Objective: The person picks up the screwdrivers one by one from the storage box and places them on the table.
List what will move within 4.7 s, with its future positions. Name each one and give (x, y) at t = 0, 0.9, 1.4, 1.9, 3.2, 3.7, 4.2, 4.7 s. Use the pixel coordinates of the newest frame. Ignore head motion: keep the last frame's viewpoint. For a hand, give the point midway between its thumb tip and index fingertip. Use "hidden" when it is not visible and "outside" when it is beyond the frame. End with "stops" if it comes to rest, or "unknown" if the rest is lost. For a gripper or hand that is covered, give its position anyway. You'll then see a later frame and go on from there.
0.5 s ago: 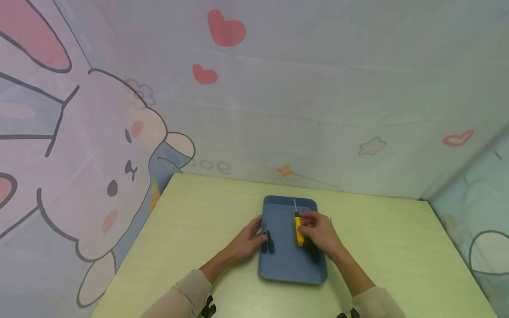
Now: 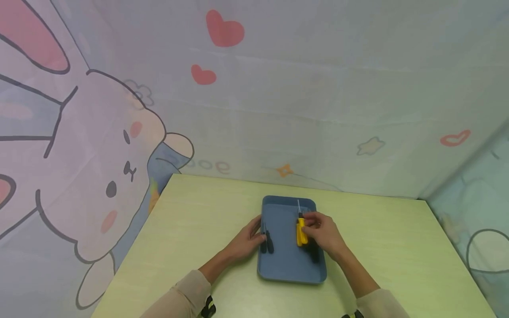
yellow-handled screwdriver: (302, 226) (310, 227) (315, 227) (322, 228) (335, 230) (339, 232) (340, 234) (341, 237)
right hand: (298, 219) (306, 220) (310, 220) (316, 221) (328, 224) (332, 225) (335, 228) (336, 231)

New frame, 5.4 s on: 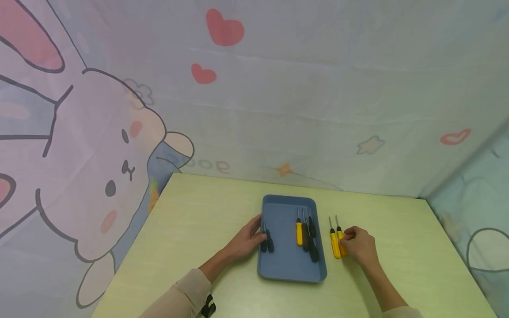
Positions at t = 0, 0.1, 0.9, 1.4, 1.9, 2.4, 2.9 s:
right hand: (337, 234) (337, 234) (338, 237) (338, 236) (334, 224) (321, 217) (310, 214)

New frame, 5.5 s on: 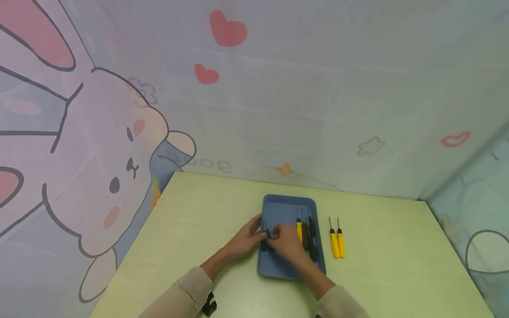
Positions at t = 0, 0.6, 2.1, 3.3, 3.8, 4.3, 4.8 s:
small black screwdriver: (269, 237) (270, 236) (281, 227) (302, 222) (316, 224) (329, 226) (340, 228)
right hand: (268, 232) (268, 234) (279, 226) (300, 223) (312, 222) (324, 222) (333, 225)

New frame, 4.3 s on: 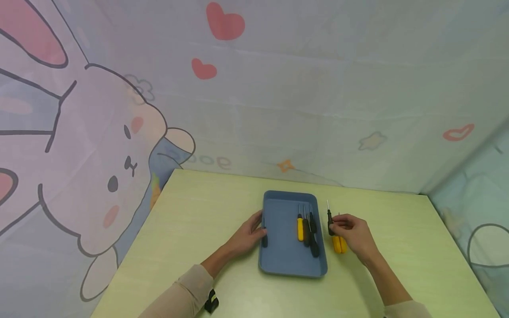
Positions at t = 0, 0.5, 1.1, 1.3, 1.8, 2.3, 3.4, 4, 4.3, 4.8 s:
small black screwdriver: (330, 223) (341, 224) (347, 225) (349, 227) (349, 232) (350, 238) stops
right hand: (325, 219) (334, 221) (340, 224) (342, 225) (343, 230) (345, 236) (346, 234) (338, 226) (330, 221) (315, 215)

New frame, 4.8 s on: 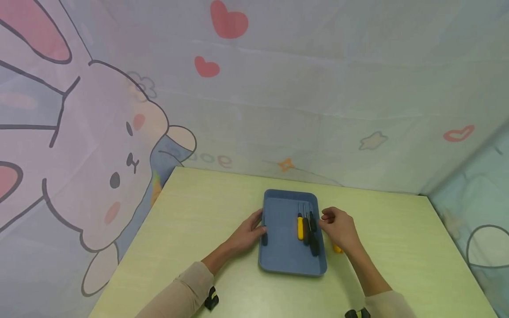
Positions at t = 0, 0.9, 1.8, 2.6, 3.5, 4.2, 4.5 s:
right hand: (315, 214) (300, 213) (281, 221) (267, 226) (264, 227) stops

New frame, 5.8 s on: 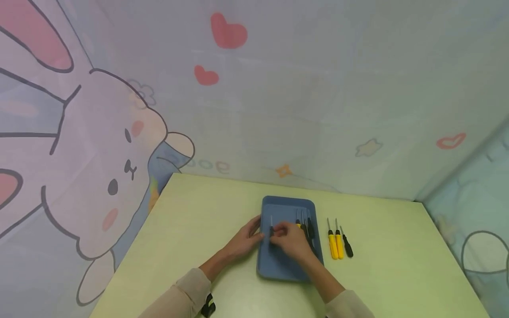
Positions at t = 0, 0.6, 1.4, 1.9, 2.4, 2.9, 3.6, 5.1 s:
small black screwdriver: (272, 234) (285, 231) (301, 226) (311, 226) (320, 230) (327, 229) (338, 230) (351, 234)
right hand: (269, 230) (281, 227) (297, 223) (306, 224) (314, 225) (321, 225) (332, 225) (345, 229)

